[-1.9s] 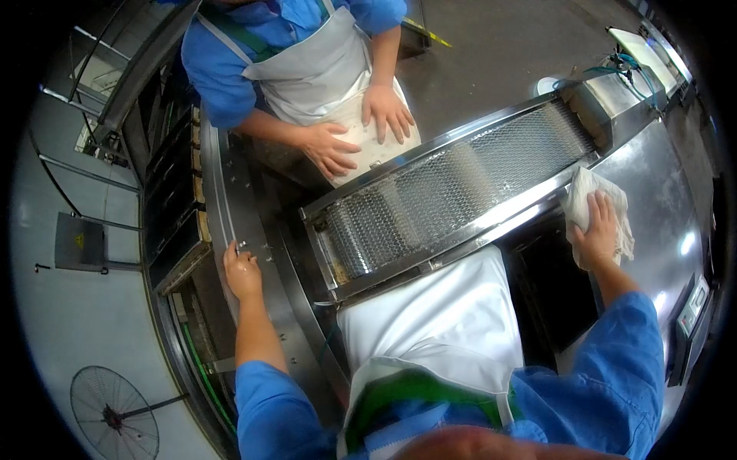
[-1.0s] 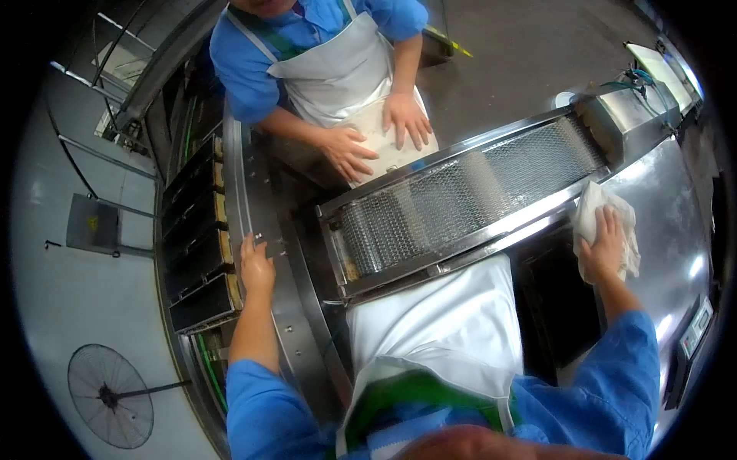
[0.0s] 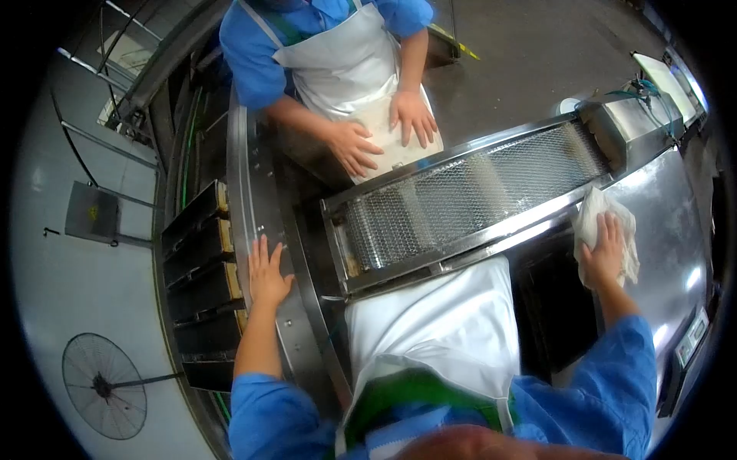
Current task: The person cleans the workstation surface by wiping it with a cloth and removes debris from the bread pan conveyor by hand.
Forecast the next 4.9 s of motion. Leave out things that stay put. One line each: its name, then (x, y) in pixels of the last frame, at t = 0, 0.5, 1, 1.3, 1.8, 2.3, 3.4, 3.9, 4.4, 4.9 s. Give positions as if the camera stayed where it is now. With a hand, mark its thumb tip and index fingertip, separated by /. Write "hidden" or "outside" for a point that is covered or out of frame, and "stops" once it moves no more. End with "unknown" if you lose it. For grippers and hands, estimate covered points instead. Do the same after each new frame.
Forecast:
left hand: (290, 278)/(279, 244) (286, 275)/(284, 257) (288, 275)/(287, 262) (287, 275)/(286, 261) (282, 272)/(281, 258) (281, 273)/(282, 269) stops

